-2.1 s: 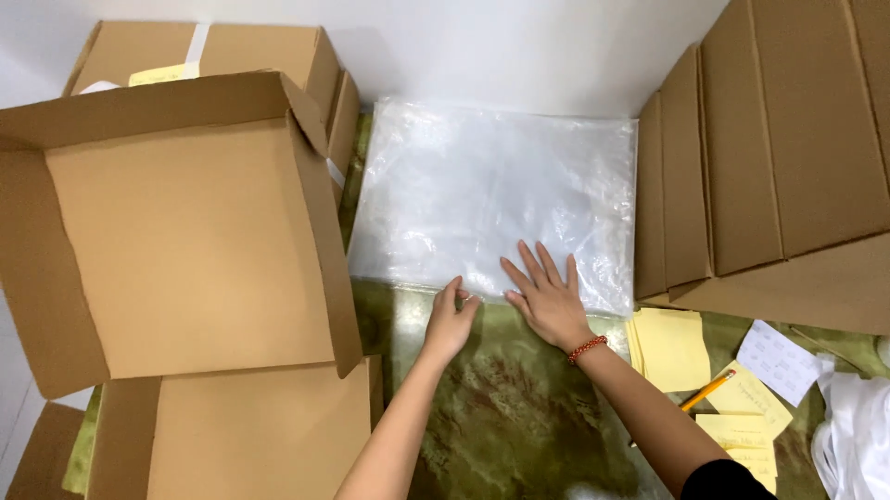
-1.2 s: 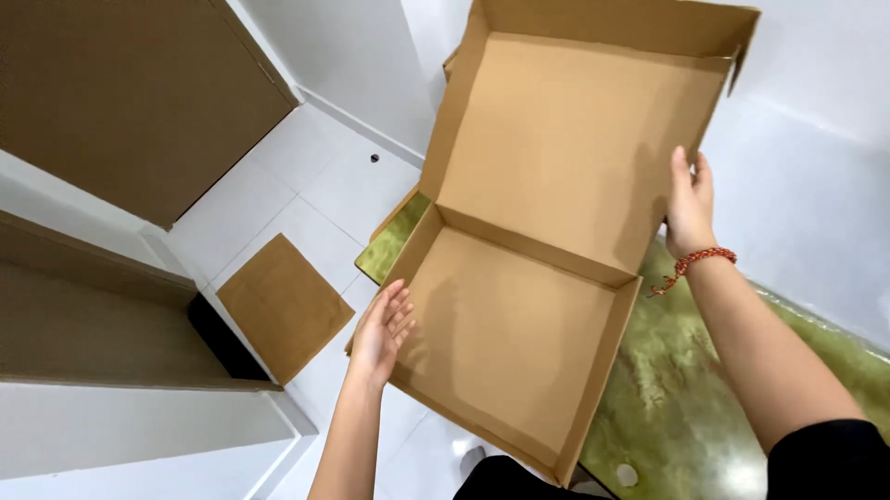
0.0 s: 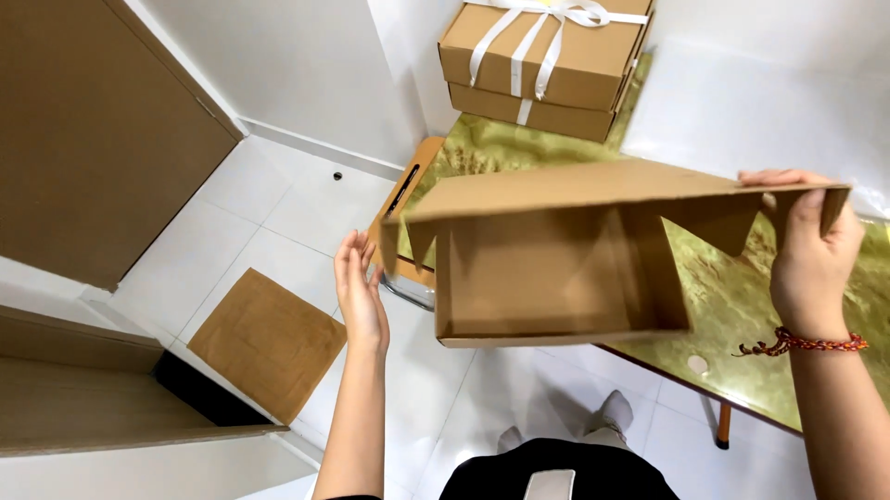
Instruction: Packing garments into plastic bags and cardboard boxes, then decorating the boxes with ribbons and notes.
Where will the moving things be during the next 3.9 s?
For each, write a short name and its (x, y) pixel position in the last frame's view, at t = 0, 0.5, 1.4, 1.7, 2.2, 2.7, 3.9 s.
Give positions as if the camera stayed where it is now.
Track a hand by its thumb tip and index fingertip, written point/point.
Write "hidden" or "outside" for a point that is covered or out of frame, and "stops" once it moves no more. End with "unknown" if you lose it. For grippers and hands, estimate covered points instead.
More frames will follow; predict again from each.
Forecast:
plain brown cardboard box: (563, 250) (552, 237) (723, 207) (776, 182) (808, 153) (751, 174) hidden
left hand: (350, 253)/(355, 234) (447, 308)/(441, 300) (529, 192)/(542, 206) (592, 118)/(583, 150) (606, 76)/(637, 92) (604, 112)/(587, 93) unknown
right hand: (814, 182)/(765, 187) (718, 261)/(702, 260) outside outside outside outside unknown

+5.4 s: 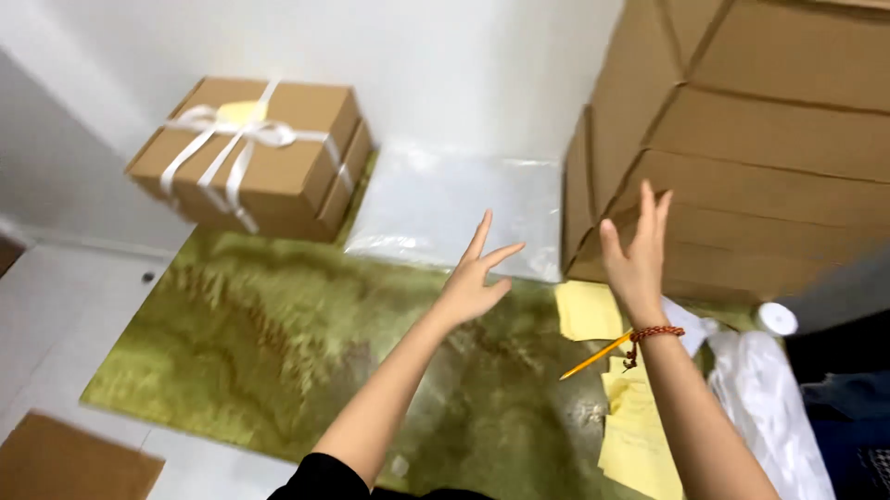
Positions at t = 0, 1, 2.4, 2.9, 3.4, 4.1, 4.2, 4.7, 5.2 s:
brown cardboard gift box: (248, 142) (248, 142) (258, 308) (265, 329) (253, 326) stops
yellow handwritten note: (242, 112) (242, 112) (249, 295) (258, 310) (223, 313) (300, 268) (348, 277) (531, 358) (638, 439)
left hand: (504, 284)/(523, 246) (148, 318)/(166, 304) (195, 305)/(184, 281) (217, 319)/(208, 316) (188, 323)/(182, 326) (261, 266)/(270, 253) (313, 270)/(322, 257) (508, 341)/(515, 335) (552, 393)/(561, 396)
right hand: (605, 226)/(647, 180) (308, 196)/(328, 226) (340, 323)/(357, 325) (350, 361)/(363, 364) (240, 330)/(233, 311) (306, 271)/(321, 258) (361, 278)/(373, 270) (552, 368)/(561, 372) (668, 460)/(688, 467)

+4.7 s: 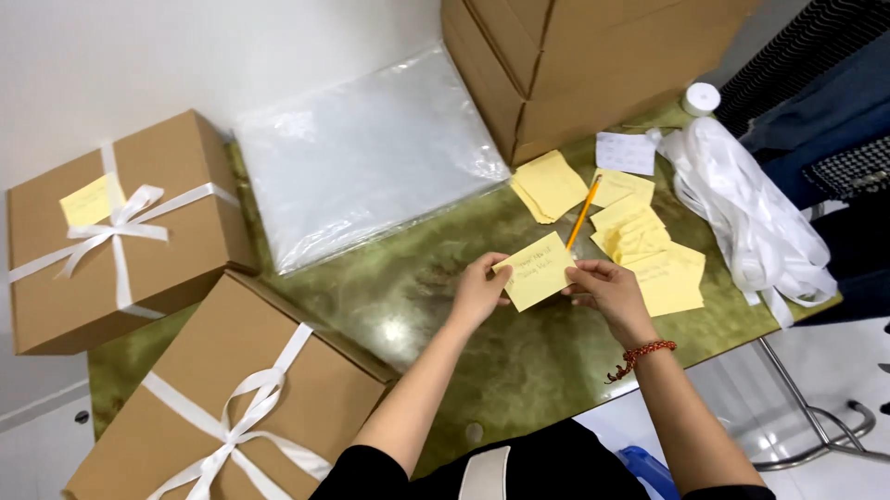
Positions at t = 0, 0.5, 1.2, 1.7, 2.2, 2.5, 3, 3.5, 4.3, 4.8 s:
brown cardboard gift box: (229, 417) (229, 417) (229, 417) (229, 417) (229, 417) (229, 417) (229, 417) (229, 417) (229, 417) (263, 425)
yellow handwritten note: (537, 271) (666, 285) stops
long white ribbon: (231, 439) (231, 439) (231, 439) (250, 444) (245, 440) (244, 442) (254, 432) (216, 460) (352, 318) (263, 423)
left hand: (509, 269)/(510, 259) (568, 287)/(576, 284) (290, 429)/(289, 416) outside outside outside (125, 458)/(130, 443) (42, 378)/(46, 358) (61, 415)/(71, 393) (283, 442)/(254, 415)
right hand: (566, 271)/(572, 268) (689, 282)/(703, 276) (389, 363)/(374, 337) (310, 444)/(314, 435) (336, 316)/(340, 309) (406, 191)/(401, 192) (314, 317)/(303, 319) (262, 479)/(274, 450) (514, 231)/(509, 217) (417, 400)/(435, 380)

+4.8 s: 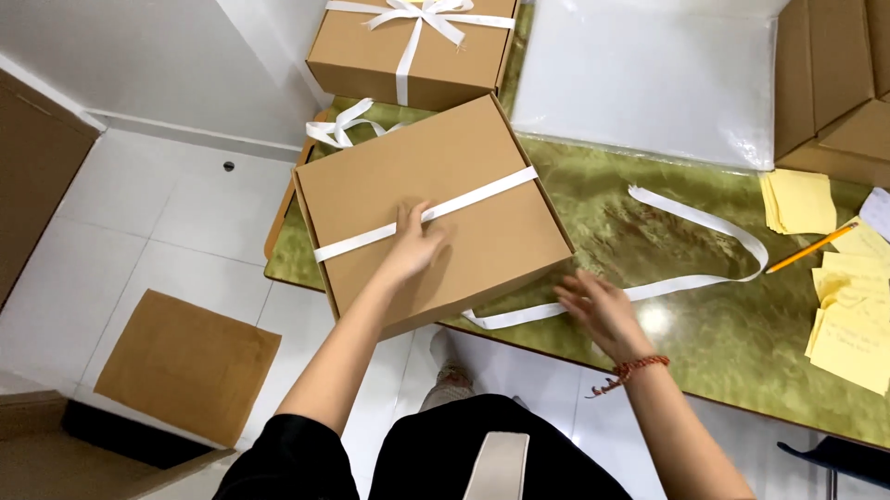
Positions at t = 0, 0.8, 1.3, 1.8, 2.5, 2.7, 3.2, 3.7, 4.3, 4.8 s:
brown cardboard gift box: (431, 215) (454, 223) (566, 271) (653, 243) (692, 226) (689, 211) (653, 162) (664, 169) (645, 156) (620, 165)
long white ribbon: (431, 214) (415, 215) (457, 192) (425, 199) (402, 209) (384, 200) (395, 209) (381, 215) (395, 209) (442, 300)
left hand: (446, 233)/(430, 203) (480, 198)/(483, 175) (489, 126)/(472, 102) (440, 224)/(436, 197) (416, 255)/(408, 225) (387, 248)/(379, 220) (451, 272)/(445, 242) (392, 250)/(385, 232) (411, 226)/(397, 189) (439, 307)/(437, 305)
right hand: (578, 269)/(581, 274) (550, 228)/(545, 247) (703, 225)/(689, 237) (815, 260)/(803, 254) (847, 267)/(831, 282) (829, 258)/(810, 287) (766, 203)/(755, 219) (778, 220)/(762, 225) (743, 209)/(721, 224) (656, 274)/(688, 252)

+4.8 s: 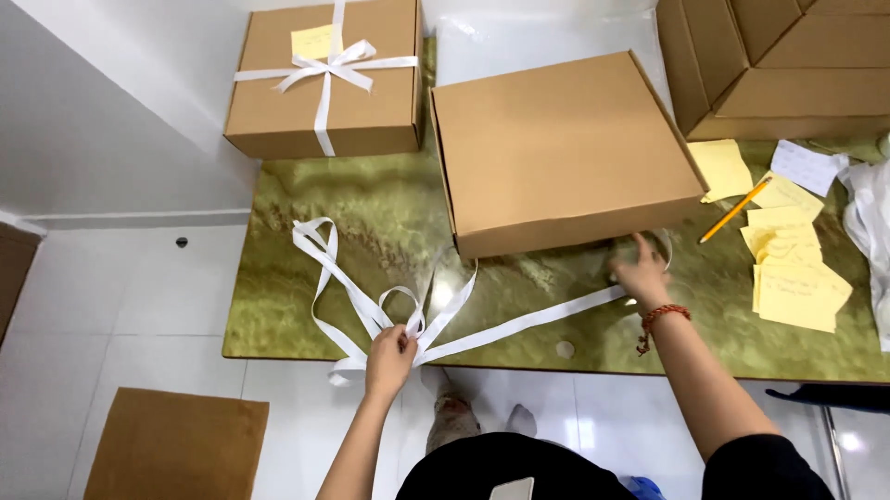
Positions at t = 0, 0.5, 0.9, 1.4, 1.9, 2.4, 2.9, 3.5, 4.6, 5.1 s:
long white ribbon: (413, 333) (434, 346) (422, 390) outside outside outside outside outside outside outside
left hand: (413, 339)/(412, 338) (436, 356)/(435, 370) (411, 437)/(404, 453) outside outside outside outside outside outside outside
right hand: (610, 259)/(634, 232) (630, 313)/(657, 305) (586, 379)/(596, 379) (399, 474)/(378, 459) outside outside outside outside unknown

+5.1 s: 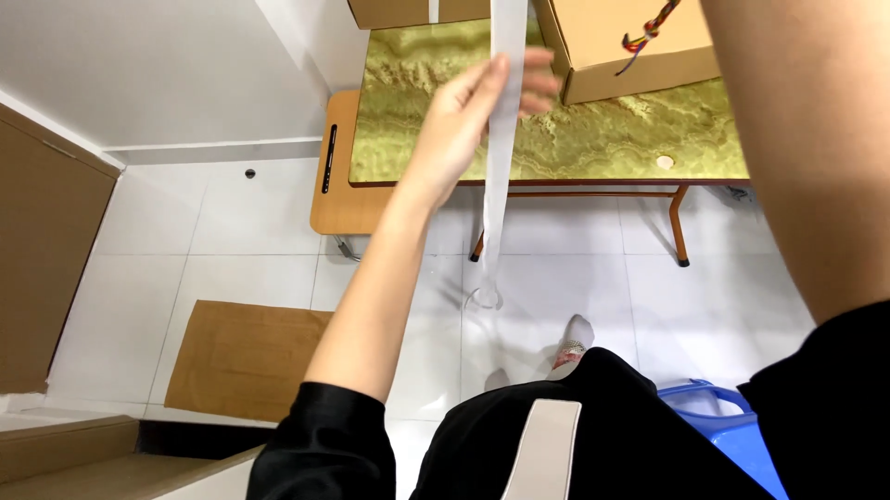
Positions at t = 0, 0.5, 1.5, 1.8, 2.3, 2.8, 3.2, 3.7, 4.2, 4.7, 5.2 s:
long white ribbon: (501, 139) (499, 142) (492, 172) (442, 174) (520, 143) (553, 157) (490, 177) (513, 240) (542, 236) (772, 164) outside
left hand: (503, 59)/(548, 57) (487, 152)/(506, 144) (499, 80)/(550, 68) (354, 23)/(376, 0) (462, 187)/(528, 189) (498, 237)/(507, 256) (454, 155)/(434, 189) (630, 154)/(562, 174) (552, 163)/(546, 176) (726, 163)/(685, 137) (883, 51)/outside

